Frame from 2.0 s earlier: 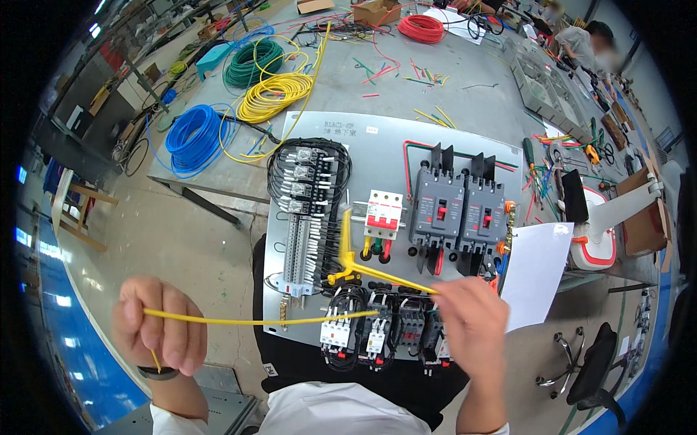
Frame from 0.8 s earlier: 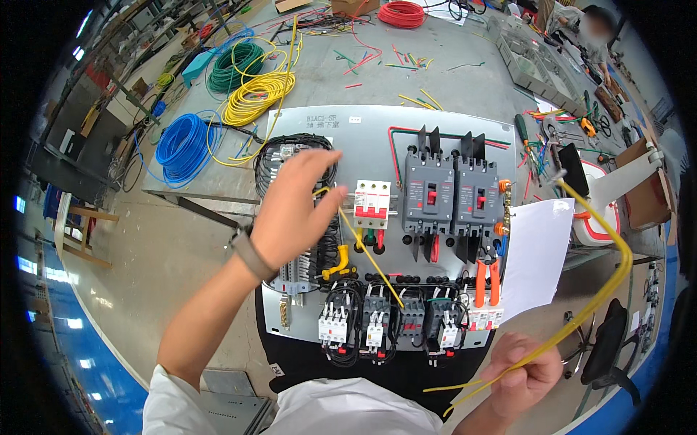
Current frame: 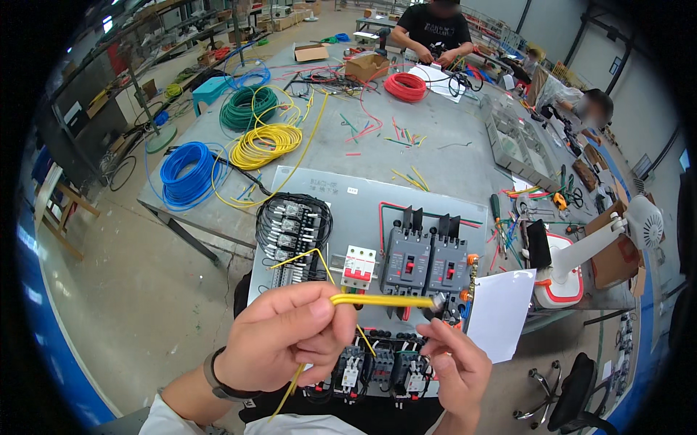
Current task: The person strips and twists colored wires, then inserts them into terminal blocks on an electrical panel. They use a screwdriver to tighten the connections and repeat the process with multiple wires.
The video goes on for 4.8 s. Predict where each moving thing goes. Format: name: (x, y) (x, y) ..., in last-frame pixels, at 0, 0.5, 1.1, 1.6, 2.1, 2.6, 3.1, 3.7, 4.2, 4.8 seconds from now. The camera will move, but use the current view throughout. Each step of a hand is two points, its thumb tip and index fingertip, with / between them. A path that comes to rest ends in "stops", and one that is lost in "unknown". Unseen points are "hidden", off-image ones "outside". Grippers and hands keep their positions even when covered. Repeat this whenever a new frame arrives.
yellow wire pair with metal lug: (338, 302) (377, 328) (399, 351) (402, 373) (400, 365) (396, 373) (396, 368) (398, 373) (392, 387) (442, 387)
left hand: (323, 297)/(338, 339) (378, 333)/(402, 337) (375, 357)/(393, 341) (379, 368)/(396, 348) (379, 361)/(393, 343) (374, 366)/(390, 350) (381, 361)/(389, 345) (370, 371)/(390, 358) (367, 387)/(391, 371) (393, 357)/(401, 344)
right hand: (428, 358)/(432, 323) (426, 402)/(417, 370) (456, 394)/(421, 388) (444, 359)/(416, 375) (450, 343)/(417, 359) (442, 359)/(411, 336) (449, 358)/(411, 343) (431, 363)/(406, 376) (431, 381)/(410, 390) outside

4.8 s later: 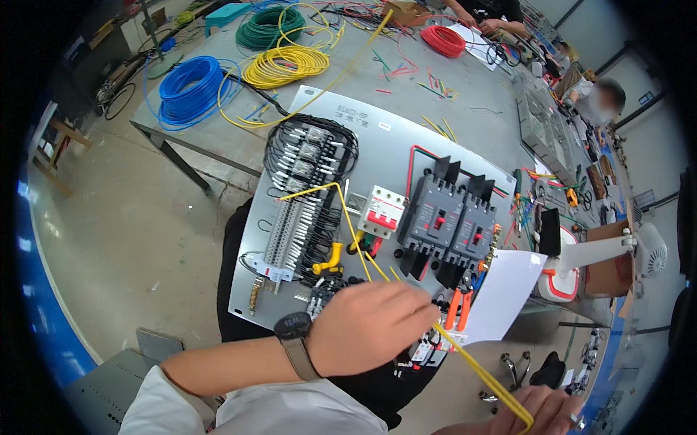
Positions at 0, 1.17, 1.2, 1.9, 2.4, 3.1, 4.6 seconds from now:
yellow wire pair with metal lug: (479, 370) (510, 269) (508, 268) (503, 284) (515, 258) (518, 269) (400, 258)
left hand: (417, 326)/(429, 312) (414, 257)/(420, 255) (413, 257)/(419, 255) (411, 263)/(423, 258) (413, 260)/(425, 256) (413, 259)/(422, 259) (398, 257)/(393, 263)
right hand: outside (602, 290)/(568, 228) (598, 291)/(564, 228) (579, 305)/(552, 253) (585, 290)/(560, 231) (586, 294)/(564, 232) (396, 277)/(400, 272)

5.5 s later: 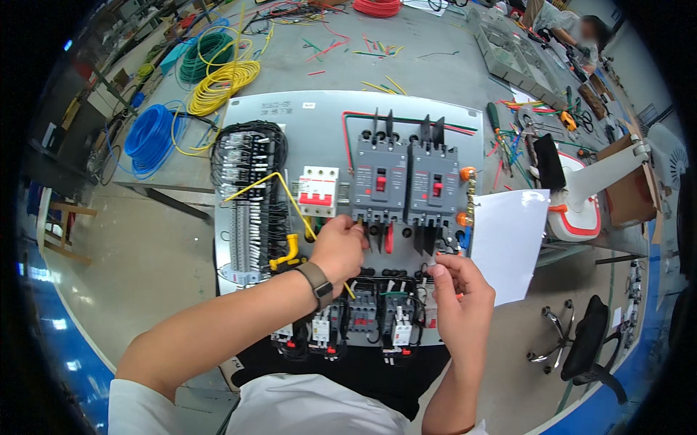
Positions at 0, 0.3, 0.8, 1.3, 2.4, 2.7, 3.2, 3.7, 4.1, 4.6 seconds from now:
yellow wire pair with metal lug: (360, 223) (359, 228) (356, 227) (345, 243) (351, 236) (351, 236) (351, 236) (351, 236) (351, 236) (369, 225)
yellow and black T-handle hex key: (292, 247) (292, 247) (292, 247) (292, 247) (292, 247) (292, 247) (291, 244) (327, 266) (433, 262) (395, 228)
white paper sheet: (507, 241) (507, 241) (503, 247) (493, 226) (451, 249) stops
left hand: (361, 226)/(364, 232) (361, 226)/(362, 231) (358, 224)/(359, 235) (341, 225)/(341, 231) (262, 265)/(272, 248) (213, 295)/(223, 294) (237, 295)/(247, 287) (240, 284)/(249, 275) (349, 262)/(361, 242) (384, 243)/(390, 236)
right hand: (438, 267)/(438, 262) (501, 263)/(497, 259) (542, 225)/(554, 213) (493, 249)/(494, 241) (315, 291)/(316, 265) (286, 284)/(291, 257) (278, 267)/(295, 249) (320, 295)/(340, 278) (431, 268)/(439, 256) (410, 242)/(395, 219)

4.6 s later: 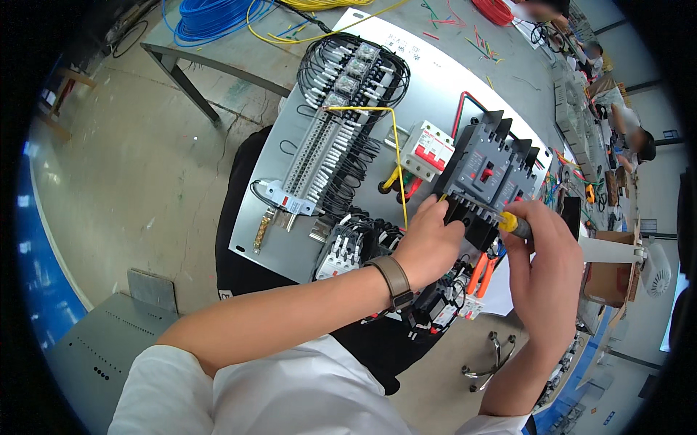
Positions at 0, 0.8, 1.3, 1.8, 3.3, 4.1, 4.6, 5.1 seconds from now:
yellow and black T-handle hex key: (506, 222) (498, 198) (489, 211) (494, 210) (488, 202) (456, 198) (460, 216) (470, 210)
left hand: (456, 224)/(450, 217) (434, 201)/(449, 207) (439, 202)/(435, 200) (440, 196)/(438, 202) (430, 192)/(432, 196) (435, 203)/(426, 207) (430, 202)/(426, 202) (430, 204)/(420, 205)
right hand: (514, 238)/(517, 217) (484, 209)/(485, 205) (472, 219)/(471, 202) (465, 196)/(473, 190) (459, 208)/(459, 192) (454, 215)/(454, 198) stops

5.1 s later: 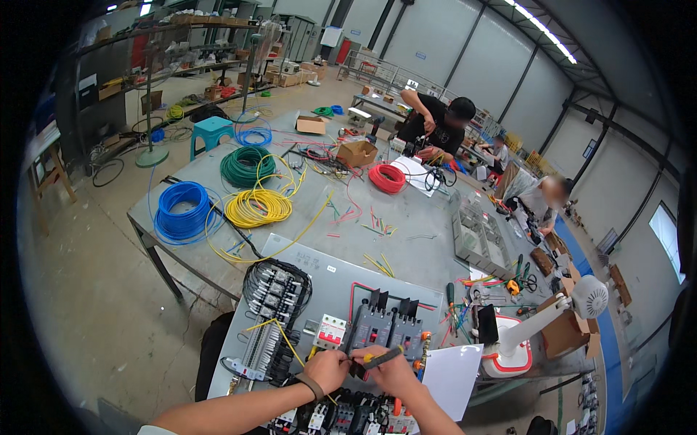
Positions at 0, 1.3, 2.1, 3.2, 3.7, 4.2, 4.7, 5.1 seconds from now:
yellow and black T-handle hex key: (372, 359) (355, 368) (366, 366) (364, 360) (375, 371) (366, 376) (367, 369) (366, 358)
right hand: (361, 364)/(356, 354) (376, 377)/(358, 352) (385, 386)/(377, 365) (357, 376)/(376, 358) (375, 384)/(369, 382) (364, 386)/(355, 394) (352, 381)/(344, 382) (349, 361)/(347, 352)

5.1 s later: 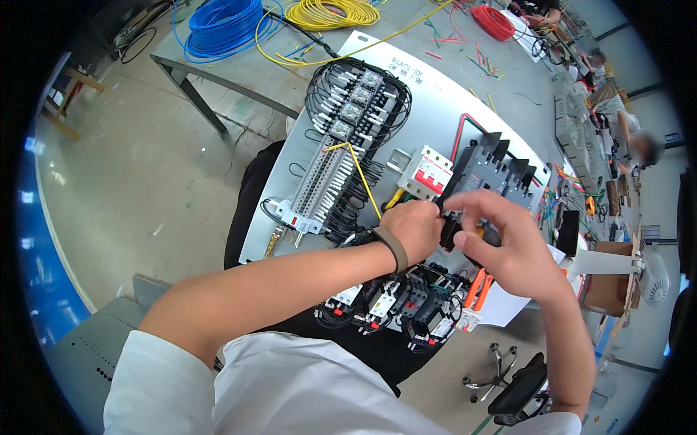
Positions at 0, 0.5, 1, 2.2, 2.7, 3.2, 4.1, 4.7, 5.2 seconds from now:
single bent yellow wire: (354, 157) (354, 157) (354, 157) (354, 157) (354, 157) (354, 157) (369, 214) (484, 214) hidden
yellow wire pair with metal lug: hidden hidden hidden (431, 215) (425, 221) (434, 223) (461, 232) hidden hidden
yellow and black T-handle hex key: (484, 233) (475, 247) (449, 231) (556, 215) (576, 263) (565, 208) (586, 217) stops
green wire pair with metal lug: hidden hidden hidden hidden hidden hidden (603, 205) (563, 221) (565, 279)
left hand: (439, 222)/(429, 226) (439, 218)/(429, 223) (441, 216)/(432, 222) (423, 226)/(419, 225) (411, 230)/(411, 227) (419, 232)/(410, 223) (418, 283)/(420, 272) (590, 262)/(563, 254) (567, 247)/(547, 278)
right hand: (459, 231)/(457, 215) (485, 241)/(500, 247) (505, 234)/(501, 224) (535, 216)/(541, 201) (546, 256)/(559, 240) (544, 197)/(545, 195) (596, 218)/(598, 216) (507, 293)/(533, 275) (549, 333)/(572, 300)

